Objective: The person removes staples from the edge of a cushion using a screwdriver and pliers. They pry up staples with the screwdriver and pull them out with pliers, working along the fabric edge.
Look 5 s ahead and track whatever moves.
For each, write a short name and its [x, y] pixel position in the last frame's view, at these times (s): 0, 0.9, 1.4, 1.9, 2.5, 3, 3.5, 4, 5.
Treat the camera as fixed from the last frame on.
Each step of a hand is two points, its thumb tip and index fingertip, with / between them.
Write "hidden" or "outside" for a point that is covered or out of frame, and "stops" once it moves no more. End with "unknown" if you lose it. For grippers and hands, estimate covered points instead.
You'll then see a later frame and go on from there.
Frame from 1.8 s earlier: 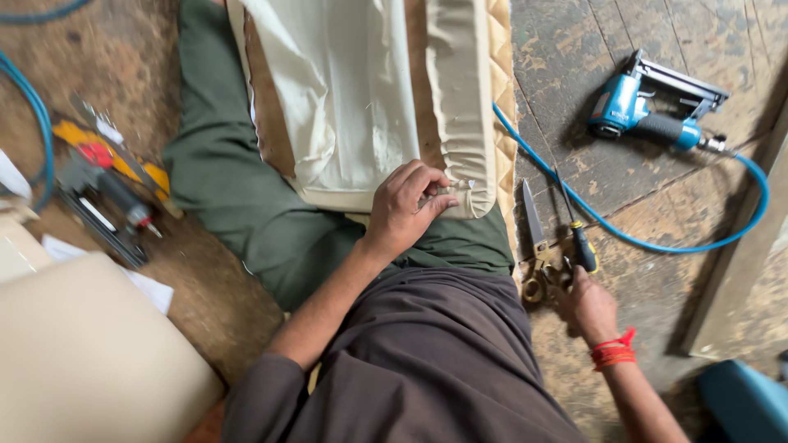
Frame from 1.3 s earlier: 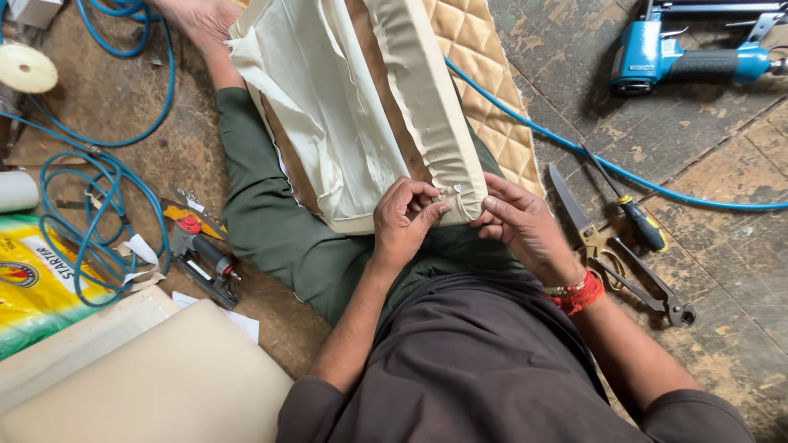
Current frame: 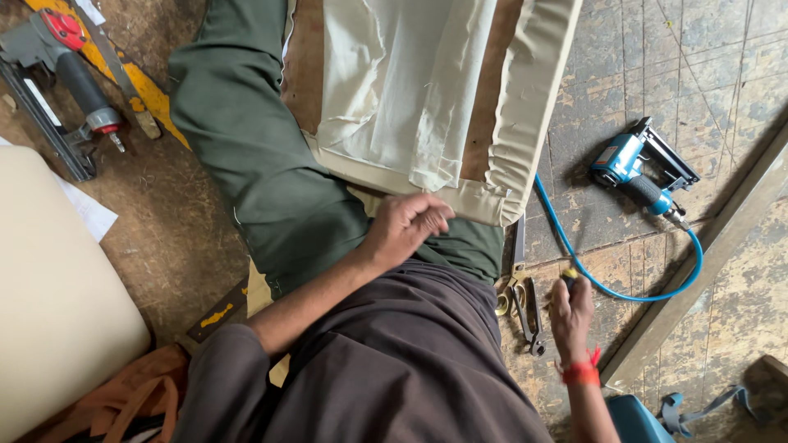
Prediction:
black and yellow screwdriver: [569, 276] [508, 293] [510, 293] [507, 294] [508, 280] [504, 258] [505, 277] [504, 274] [499, 286]
left hand: [448, 213]/[450, 213] [495, 221]/[497, 241] [493, 215]/[501, 230] [490, 213]/[500, 226] [491, 213]/[496, 233] [486, 210]/[495, 231] [483, 210]/[494, 240] [472, 220]/[494, 230] [478, 206]/[484, 228]
right hand: [563, 277]/[560, 278] [523, 311]/[506, 272] [528, 300]/[504, 268] [508, 294]/[505, 269] [509, 286]/[502, 259] [492, 278]/[501, 252] [506, 301]/[489, 265] [495, 291]/[504, 259] [507, 289]/[474, 292]

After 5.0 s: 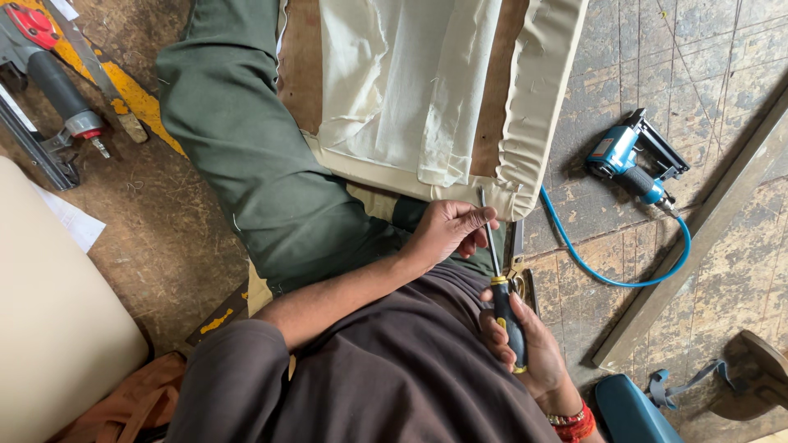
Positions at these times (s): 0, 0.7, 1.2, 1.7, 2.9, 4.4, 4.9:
black and yellow screwdriver: [500, 283] [503, 274] [494, 273] [500, 280] [497, 276] [503, 276] [495, 265]
cream upholstered cushion panel: [419, 96] [418, 95] [411, 89] [418, 93] [422, 89] [413, 65] [404, 61]
right hand: [517, 293]/[483, 296] [520, 288]/[512, 295] [505, 275]/[479, 288] [515, 290]/[501, 304] [511, 283]/[492, 303] [520, 290]/[488, 286] [505, 274]/[483, 284]

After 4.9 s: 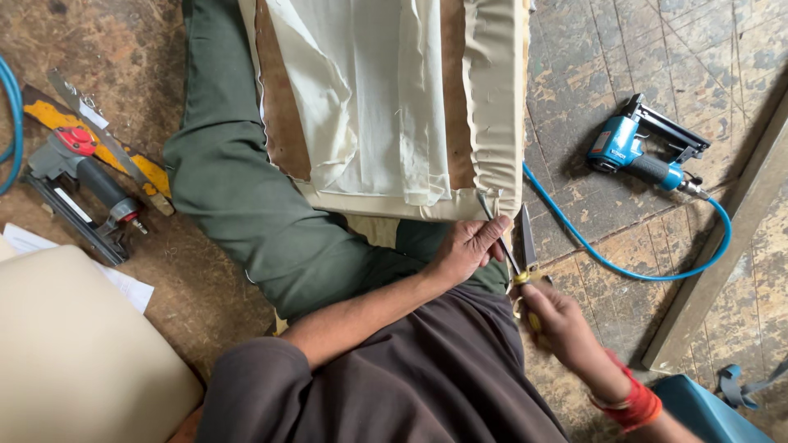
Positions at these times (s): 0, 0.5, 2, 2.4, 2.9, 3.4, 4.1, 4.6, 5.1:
black and yellow screwdriver: [518, 276] [527, 262] [514, 290] [523, 299] [527, 277] [534, 261] [536, 295] [513, 294] [513, 289]
left hand: [503, 224]/[501, 255] [504, 224]/[511, 255] [489, 229]/[482, 253] [504, 229]/[498, 246] [507, 225]/[511, 242] [505, 217]/[523, 239] [484, 216]/[472, 208] [442, 203]/[450, 206] [509, 230]/[486, 247]
right hand: [529, 284]/[510, 296] [531, 288]/[545, 261] [528, 313]/[508, 291] [546, 320]/[511, 304] [534, 304]/[536, 280] [536, 286]/[541, 264] [549, 311]/[517, 307] [529, 306]/[495, 304] [532, 305]/[496, 295]

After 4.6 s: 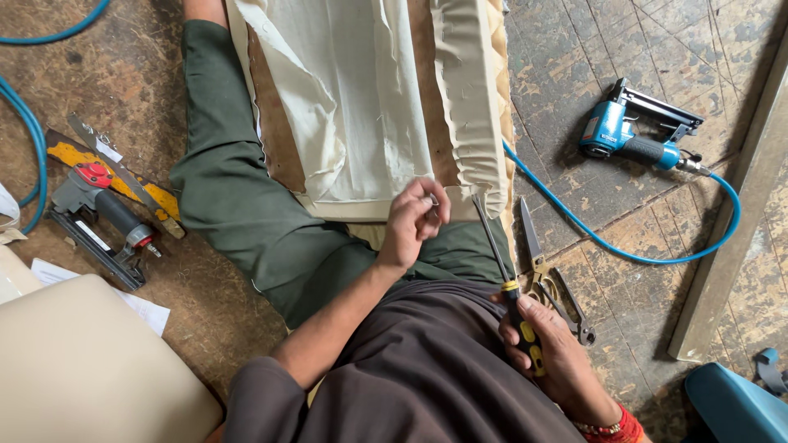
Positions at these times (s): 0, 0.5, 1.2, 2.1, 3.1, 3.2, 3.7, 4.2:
black and yellow screwdriver: [510, 285] [509, 280] [512, 259] [517, 245] [509, 271] [505, 267] [503, 270] [504, 260]
cream upholstered cushion panel: [376, 103] [375, 102] [371, 91] [370, 108] [366, 113] [365, 113] [357, 109] [362, 105]
left hand: [429, 199]/[437, 201] [497, 219]/[479, 242] [500, 219]/[496, 238] [505, 227]/[502, 239] [506, 241]/[502, 249] [504, 236]/[502, 248] [500, 236]/[500, 247] [500, 233]/[504, 242]
right hand: [525, 295]/[493, 297] [528, 293]/[493, 288] [518, 276]/[499, 275] [514, 271]/[518, 263] [517, 285]/[491, 288] [512, 280]/[494, 282] [535, 282]/[496, 277] [503, 276]/[500, 288]

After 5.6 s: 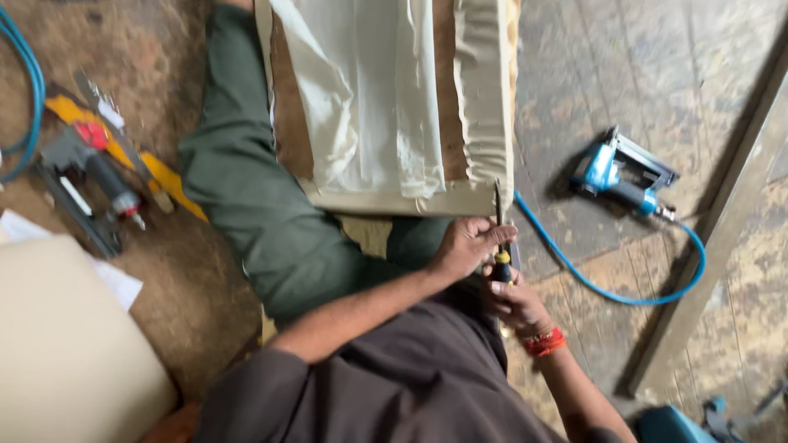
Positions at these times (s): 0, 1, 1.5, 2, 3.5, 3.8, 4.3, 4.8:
black and yellow screwdriver: [502, 255] [524, 266] [567, 262] [546, 258] [548, 259] [555, 251] [568, 243] [555, 252]
cream upholstered cushion panel: [389, 101] [391, 87] [391, 87] [376, 83] [406, 81] [395, 90] [395, 98] [400, 88]
left hand: [514, 234]/[508, 247] [141, 75]/[147, 76] [46, 53]/[80, 68] [469, 173]/[486, 135] [468, 201]/[478, 183] [473, 211]/[477, 181] [453, 184]/[455, 156] [456, 171]/[457, 156]
right hand: [496, 286]/[489, 274] [517, 299]/[513, 286] [549, 289]/[550, 273] [532, 290]/[532, 270] [553, 287]/[556, 263] [558, 281]/[554, 258] [566, 273]/[558, 251] [543, 264]/[560, 256]

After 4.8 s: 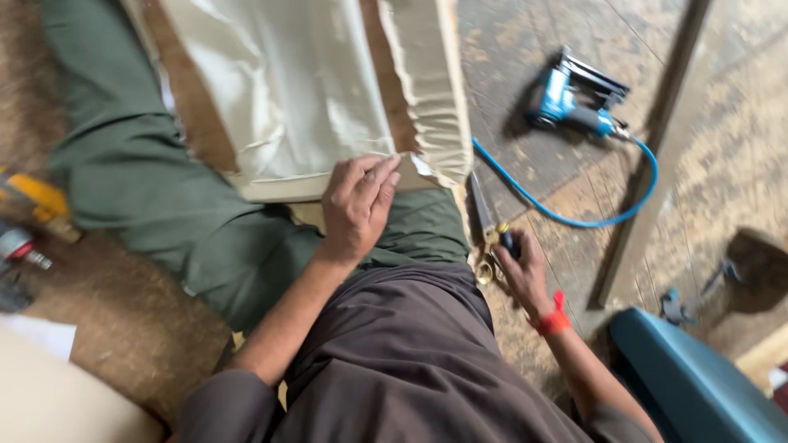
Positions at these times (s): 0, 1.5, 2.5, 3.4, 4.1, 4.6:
black and yellow screwdriver: [504, 231] [486, 243] stops
dark metal pincer pliers: hidden [605, 266] [440, 192] [453, 162] [423, 95] [442, 153]
cream upholstered cushion panel: [320, 89] [336, 117] [321, 110] [319, 109] [333, 105] [327, 107]
left hand: [398, 177]/[398, 161] [408, 155]/[403, 155] [386, 143]/[385, 137] [411, 162]/[409, 146] [408, 156]/[411, 144] [380, 152]/[417, 155]
right hand: [494, 246]/[508, 236] [657, 261]/[609, 270] [419, 194]/[418, 186] [470, 186]/[457, 96] outside/[391, 34] [480, 130]/[465, 27]

